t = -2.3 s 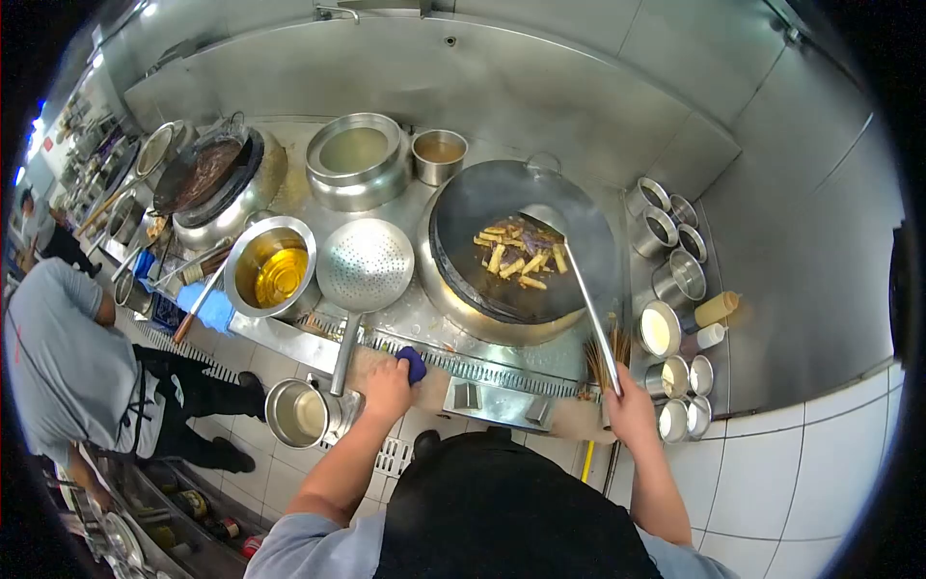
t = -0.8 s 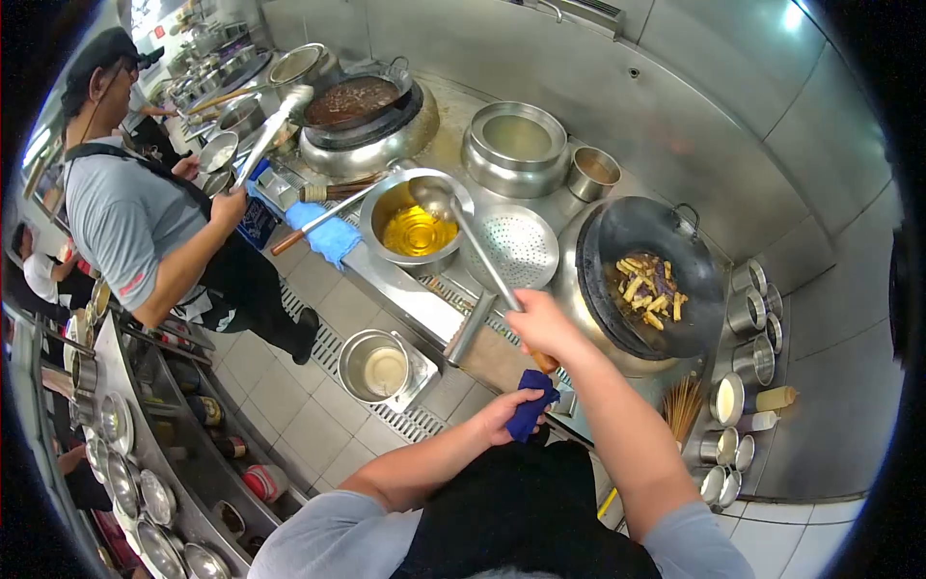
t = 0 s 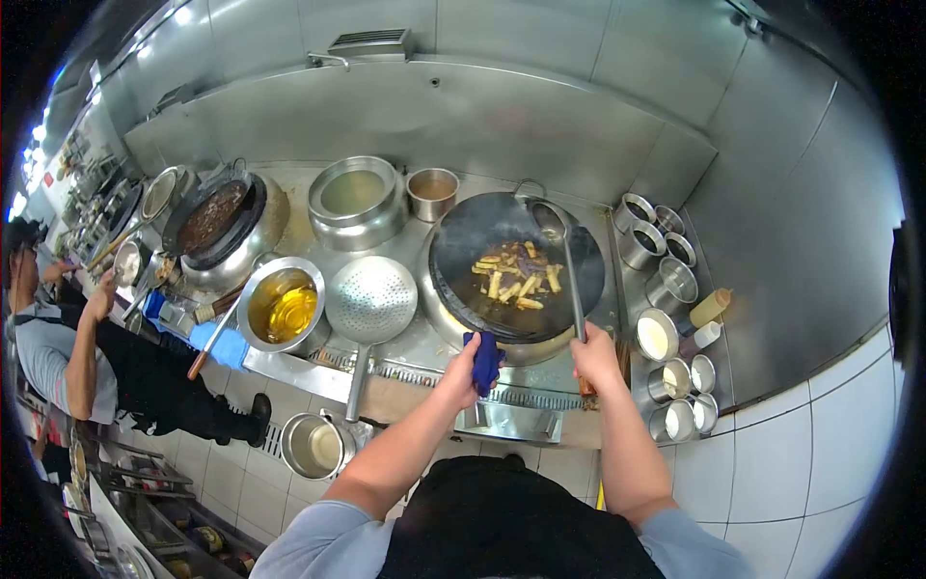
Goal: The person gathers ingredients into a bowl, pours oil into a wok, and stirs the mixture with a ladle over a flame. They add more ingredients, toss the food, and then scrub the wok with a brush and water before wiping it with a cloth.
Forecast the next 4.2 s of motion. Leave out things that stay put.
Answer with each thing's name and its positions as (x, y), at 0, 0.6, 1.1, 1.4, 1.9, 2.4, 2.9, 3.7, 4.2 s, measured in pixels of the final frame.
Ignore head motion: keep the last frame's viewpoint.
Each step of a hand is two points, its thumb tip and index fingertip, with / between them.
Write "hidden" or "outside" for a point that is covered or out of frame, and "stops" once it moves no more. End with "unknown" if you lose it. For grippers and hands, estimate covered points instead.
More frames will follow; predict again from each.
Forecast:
long steel ladle with wooden handle: (570, 282) (565, 332) (601, 362) (576, 317) (586, 332) (581, 350) (603, 336) (542, 279) (589, 351)
dark blue cloth: (485, 362) (503, 347) (523, 364) (511, 379) (511, 357) (519, 364) (509, 349) (505, 351) (520, 378)
left hand: (475, 334)/(494, 344) (493, 319)/(507, 331) (525, 342)/(532, 330) (508, 358)/(514, 358) (510, 335)/(518, 339) (517, 338)/(527, 345) (508, 326)/(511, 327) (501, 325)/(509, 336) (518, 342)/(521, 343)
right hand: (572, 340)/(568, 329) (580, 385)/(583, 361) (672, 427)/(665, 394) (613, 382)/(617, 353) (631, 389)/(631, 363) (647, 414)/(640, 390) (659, 409)/(657, 382) (569, 333)/(561, 313) (667, 429)/(658, 393)

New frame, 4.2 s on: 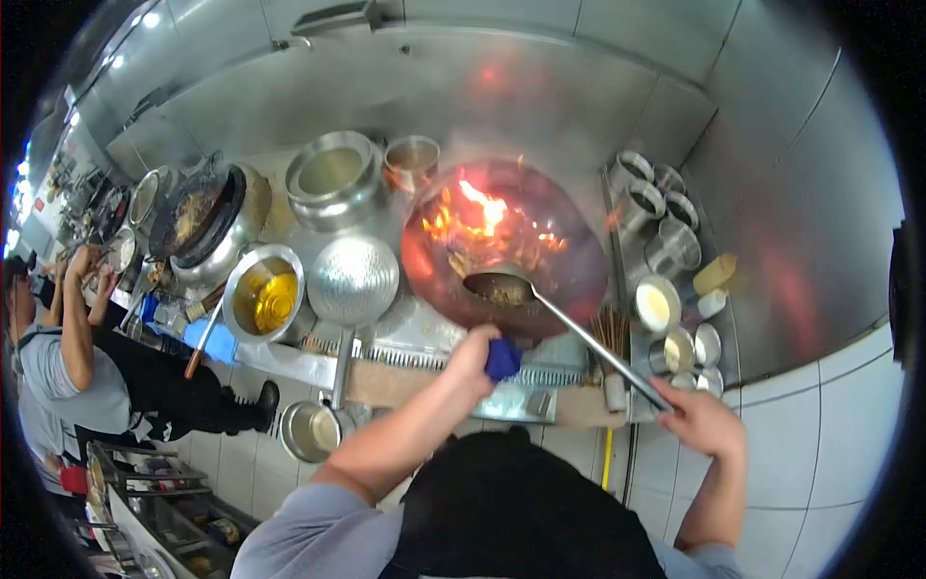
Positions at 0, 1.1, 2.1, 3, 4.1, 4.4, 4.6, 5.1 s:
black wok: (503, 249) (500, 256) (520, 256) (520, 267) (507, 341) (477, 410) (442, 499) outside
long steel ladle with wooden handle: (576, 330) (566, 327) (576, 345) (504, 354) (631, 420) (590, 500) (517, 549) outside
dark blue cloth: (502, 359) (486, 355) (484, 393) (466, 386) (495, 467) (495, 511) (478, 566) outside
left hand: (498, 320)/(502, 321) (485, 326)/(490, 334) (486, 366)/(483, 342) (474, 365)/(473, 369) (493, 445)/(490, 438) (487, 499)/(475, 485) (466, 557)/(463, 549) outside
right hand: (663, 419)/(654, 377) (639, 408)/(635, 369) (583, 398)/(582, 394) (511, 430)/(497, 433) (683, 449)/(668, 445) (661, 508)/(632, 507) (628, 545)/(588, 553) outside

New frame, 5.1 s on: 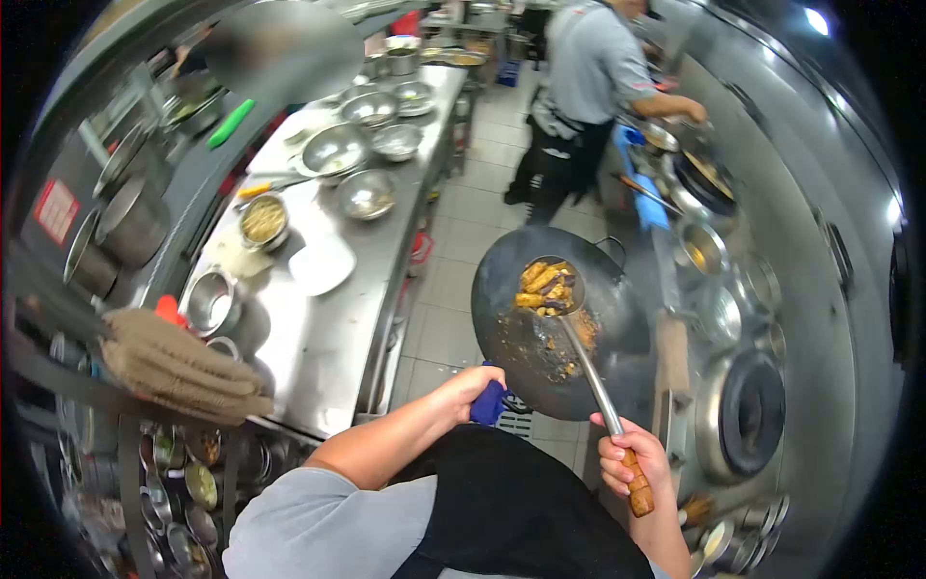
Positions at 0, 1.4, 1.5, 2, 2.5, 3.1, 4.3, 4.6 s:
black wok: (561, 321) (462, 295) (462, 292) (496, 290) (534, 323) (515, 289) (423, 283) (508, 283)
long steel ladle with wooden handle: (586, 369) (358, 283) (364, 278) (593, 320) (584, 366) (541, 311) (378, 254) (572, 293)
dark blue cloth: (488, 401) (431, 390) (432, 389) (479, 392) (502, 383) (490, 362) (397, 381) (464, 373)
left hand: (506, 379)/(503, 383) (433, 364)/(442, 364) (436, 363)/(439, 367) (482, 365)/(484, 370) (506, 362)/(509, 361) (485, 339)/(484, 336) (399, 353)/(404, 350) (477, 349)/(478, 351)
right hand: (619, 437)/(598, 417) (416, 337)/(403, 302) (410, 337)/(405, 314) (609, 370)/(605, 367) (625, 404)/(606, 398) (569, 360)/(550, 354) (438, 324)/(432, 288) (598, 415)/(593, 396)

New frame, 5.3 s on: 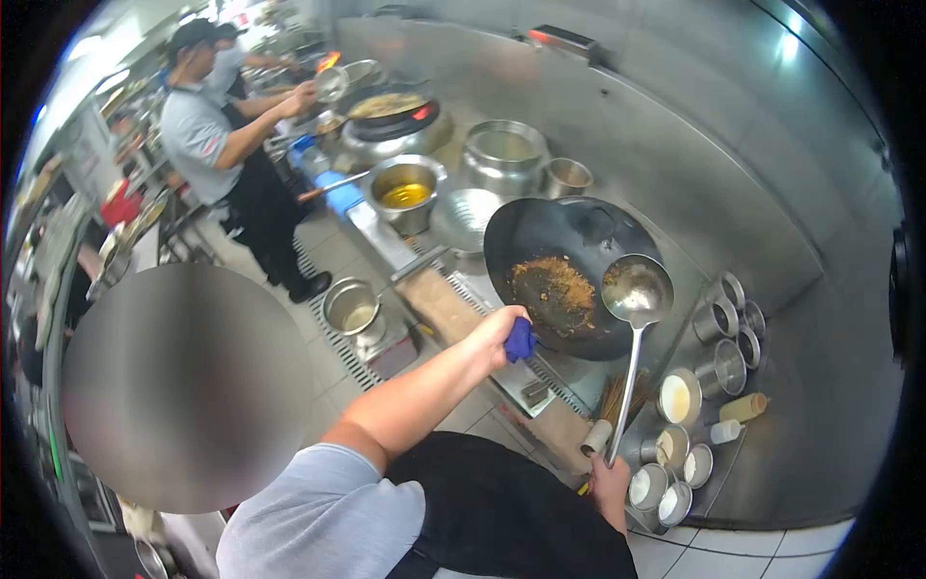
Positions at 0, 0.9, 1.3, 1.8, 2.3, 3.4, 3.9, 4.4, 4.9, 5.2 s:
black wok: (572, 278) (577, 233) (577, 233) (577, 233) (577, 233) (577, 233) (577, 233) (577, 233) (596, 254) (595, 259)
long steel ladle with wooden handle: (631, 373) (575, 165) (559, 157) (502, 146) (561, 152) (559, 128) (496, 140) (548, 139) (653, 206) (672, 162)
dark blue cloth: (519, 340) (465, 299) (455, 296) (444, 296) stops
left hand: (527, 313)/(530, 319) (462, 315)/(459, 303) (453, 313)/(452, 300) (414, 314)/(407, 315) (489, 419)/(497, 416) (386, 377)/(385, 374) (323, 409)/(320, 411) (375, 327)/(374, 327) (581, 312)/(572, 310) (576, 316)/(567, 312)
right hand: (594, 453)/(600, 467) (599, 192)/(603, 194) (575, 174)/(581, 177) (513, 155)/(512, 159) (595, 167)/(578, 170) (565, 171)/(567, 175) (507, 144)/(507, 147) (573, 161)/(556, 161) (654, 273)/(654, 275) (671, 244)/(681, 226)

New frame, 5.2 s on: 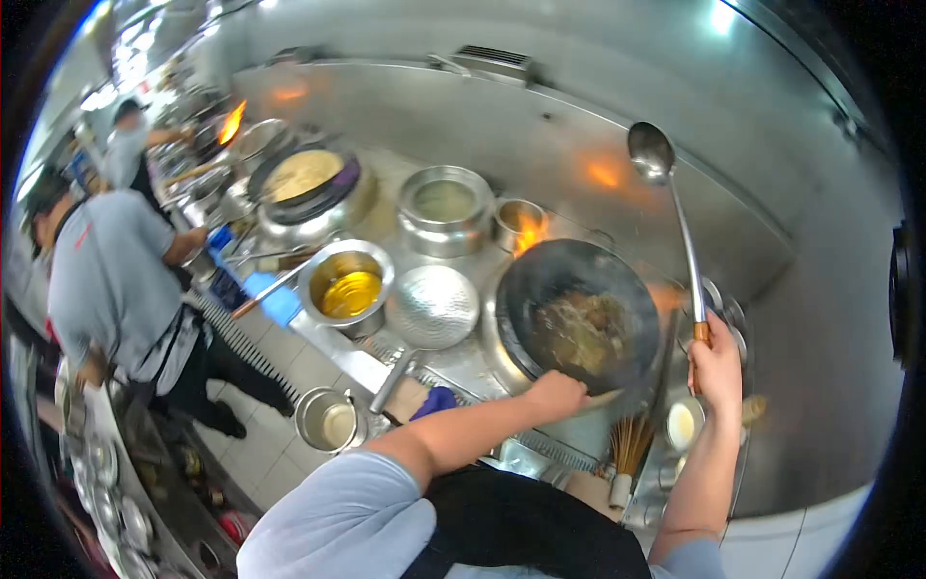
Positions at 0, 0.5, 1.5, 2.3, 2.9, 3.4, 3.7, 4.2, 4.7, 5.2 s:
long steel ladle with wooden handle: (683, 239) (497, 198) (576, 269) (568, 376) (539, 334) (515, 340) (518, 332) (523, 333) (510, 334) (484, 350)
bamboo wok brush: (628, 455) (628, 455) (628, 455) (628, 455) (647, 445) (575, 321) (579, 293) (594, 298) (594, 301) (651, 290)
left hand: (584, 403)/(572, 398) (431, 433)/(431, 411) (386, 405)/(389, 390) (503, 443)/(514, 427) (510, 387)/(498, 353) (472, 374)/(456, 362) (480, 373)/(467, 360) (463, 365)/(463, 351) (448, 357)/(446, 346) (423, 389)/(410, 386)
right hand: (693, 343)/(696, 310) (501, 230)/(501, 233) (597, 291)/(576, 289) (557, 405)/(547, 409) (650, 469)/(654, 458) (602, 339)/(595, 328) (603, 313)/(596, 301) (619, 323)/(614, 314) (620, 317)/(617, 304) (660, 336)/(673, 303)

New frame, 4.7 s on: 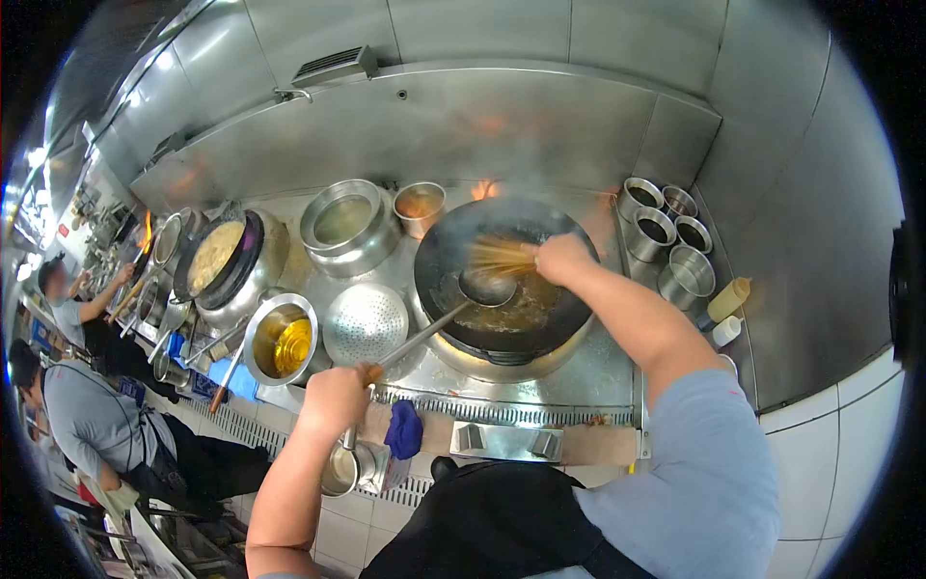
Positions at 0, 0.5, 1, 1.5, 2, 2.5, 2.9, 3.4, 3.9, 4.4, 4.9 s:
long steel ladle with wooden handle: (431, 330) (425, 350) (409, 307) (387, 317) (361, 311) (364, 373) (370, 380) (363, 383) stops
bamboo wok brush: (512, 256) (560, 223) (513, 252) (496, 260) (505, 247) (455, 306) (466, 323) (490, 268) (496, 270) (490, 240) (443, 290)
left hand: (366, 384)/(363, 372) (376, 414)/(365, 415) (399, 396)/(392, 403) (365, 394)/(354, 399) (360, 405)/(355, 415) (359, 447)/(350, 445) (361, 443)/(351, 438) (362, 457)/(349, 431) (363, 469)/(344, 440) (368, 487)/(354, 481) (370, 501)/(354, 491)
right hand: (541, 263)/(536, 250) (585, 269)/(588, 228) (553, 296)/(552, 249) (556, 301)/(533, 256) (559, 282)/(552, 247) (482, 313)/(480, 306) (499, 325)/(504, 317) (514, 274)/(521, 275) (508, 289)/(514, 289) (498, 265)/(504, 260) (463, 304)/(471, 302)

